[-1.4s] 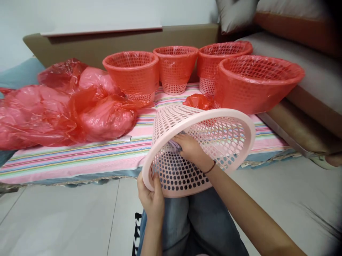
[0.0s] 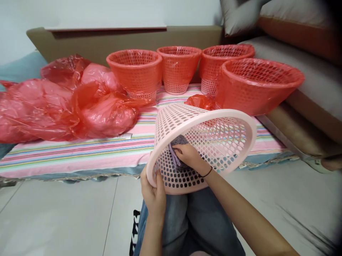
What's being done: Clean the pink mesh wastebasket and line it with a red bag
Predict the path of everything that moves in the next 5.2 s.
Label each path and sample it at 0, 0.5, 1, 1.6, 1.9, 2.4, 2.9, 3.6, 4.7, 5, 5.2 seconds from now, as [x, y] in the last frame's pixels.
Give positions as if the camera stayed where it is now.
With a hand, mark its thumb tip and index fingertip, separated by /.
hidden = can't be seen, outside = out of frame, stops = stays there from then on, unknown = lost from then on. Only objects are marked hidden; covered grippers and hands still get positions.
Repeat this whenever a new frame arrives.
purple-gray cleaning cloth: [178, 150] [178, 152] [177, 154] [180, 160] [185, 173] [187, 168] [189, 175] [178, 145] [193, 202] [183, 138] [172, 142]
left hand: [159, 170]/[151, 164] [159, 170]/[151, 164] [159, 171]/[151, 164] [159, 171]/[150, 165] [160, 172]/[151, 164] [160, 172]/[151, 164] [158, 171]/[151, 164] [156, 171]/[147, 166] [155, 157]/[153, 143] [160, 153]/[167, 135] [161, 153]/[169, 135]
right hand: [175, 150]/[171, 151] [169, 153]/[169, 142] [168, 151]/[168, 141] [174, 163]/[170, 149] [181, 180]/[176, 163] [185, 183]/[182, 164] [192, 179]/[182, 164] [174, 149]/[172, 140] [201, 207]/[183, 182] [180, 145]/[175, 133] [168, 139]/[167, 132]

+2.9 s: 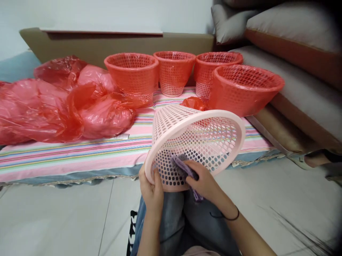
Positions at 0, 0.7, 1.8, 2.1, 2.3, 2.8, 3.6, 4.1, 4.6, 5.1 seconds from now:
purple-gray cleaning cloth: [185, 171] [175, 145] [189, 196] [179, 137] [169, 142] [171, 143] [183, 172] [179, 185] [180, 142] [171, 142]
left hand: [156, 168]/[149, 162] [154, 168]/[145, 164] [153, 154]/[152, 140] [158, 150]/[165, 132] [159, 150]/[166, 133] [157, 151]/[164, 133] [157, 160]/[142, 149] [158, 168]/[142, 158] [159, 166]/[156, 146] [157, 157]/[154, 147]
right hand: [188, 176]/[179, 162] [171, 148]/[169, 140] [197, 200]/[180, 178] [177, 143]/[172, 132] [165, 138]/[164, 132] [167, 147]/[165, 140] [184, 185]/[176, 165] [187, 200]/[169, 178] [177, 143]/[170, 132] [170, 148]/[164, 139]

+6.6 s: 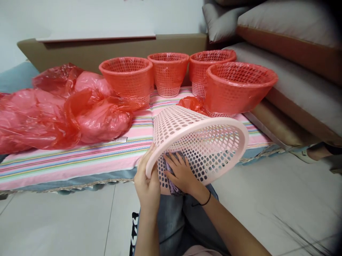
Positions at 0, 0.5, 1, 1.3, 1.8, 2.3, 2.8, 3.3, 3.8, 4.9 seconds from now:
purple-gray cleaning cloth: [173, 171] [173, 170] [174, 166] [176, 170] [181, 136] [181, 148] [189, 177] stops
left hand: [156, 161]/[154, 149] [155, 162]/[152, 149] [153, 163]/[148, 154] [153, 163]/[149, 154] [151, 163]/[148, 154] [152, 163]/[147, 152] [153, 163]/[147, 151] [153, 168]/[142, 156] [155, 168]/[144, 156] [154, 167]/[146, 158]
right hand: [165, 170]/[163, 155] [166, 172]/[168, 153] [168, 171]/[170, 156] [175, 177]/[168, 161] [181, 143]/[175, 132] [175, 155]/[170, 148] [186, 187]/[177, 171] stops

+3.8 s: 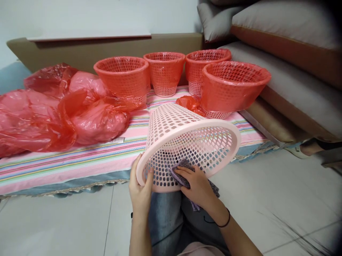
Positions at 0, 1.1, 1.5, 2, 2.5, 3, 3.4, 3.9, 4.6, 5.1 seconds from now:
purple-gray cleaning cloth: [186, 176] [185, 176] [185, 176] [185, 176] [185, 177] [185, 176] [185, 176] [186, 175] [176, 144] [183, 166]
left hand: [152, 168]/[141, 156] [151, 167]/[144, 158] [150, 168]/[145, 159] [149, 168]/[145, 160] [150, 168]/[145, 159] [150, 168]/[145, 160] [152, 169]/[146, 158] [159, 167]/[146, 158] [152, 165]/[148, 149] [153, 166]/[147, 148]
right hand: [184, 186]/[174, 169] [184, 186]/[174, 169] [184, 186]/[174, 169] [184, 186]/[174, 169] [184, 186]/[174, 170] [184, 186]/[174, 170] [185, 186]/[174, 170] [186, 179]/[175, 163] [165, 147]/[163, 140] [179, 176]/[172, 162]

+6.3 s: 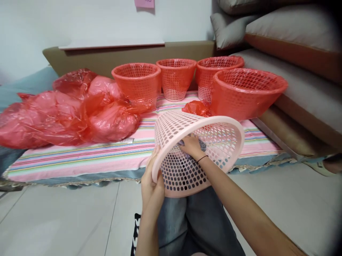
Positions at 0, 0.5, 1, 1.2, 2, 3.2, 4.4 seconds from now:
pink mesh wastebasket: [194, 152] [194, 150] [195, 145] [198, 147] [196, 150] [186, 145] [194, 146]
purple-gray cleaning cloth: [190, 144] [190, 166] [183, 132] [178, 127] [173, 134] [166, 133] [177, 129]
left hand: [161, 170]/[162, 154] [159, 165]/[155, 147] [166, 161]/[157, 139] [169, 162]/[155, 141] [169, 167]/[152, 152] [159, 163]/[145, 152] [165, 161]/[153, 144]
right hand: [181, 145]/[178, 138] [185, 174]/[178, 162] [182, 136]/[176, 125] [175, 130]/[171, 122] [163, 140]/[157, 138] [163, 137]/[163, 130] [172, 127]/[175, 117]

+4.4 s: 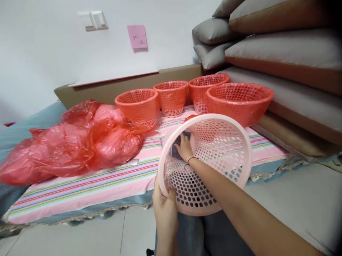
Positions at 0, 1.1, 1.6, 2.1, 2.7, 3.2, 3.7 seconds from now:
pink mesh wastebasket: [202, 162] [200, 158] [191, 153] [176, 156] [178, 159] [187, 161] [182, 160]
purple-gray cleaning cloth: [181, 144] hidden hidden hidden [163, 154] [171, 145] [163, 145]
left hand: [176, 182]/[162, 165] [175, 180]/[166, 167] [168, 174]/[156, 165] [158, 183]/[141, 173] [159, 188]/[143, 176] [164, 189]/[148, 175] [163, 189]/[147, 179]

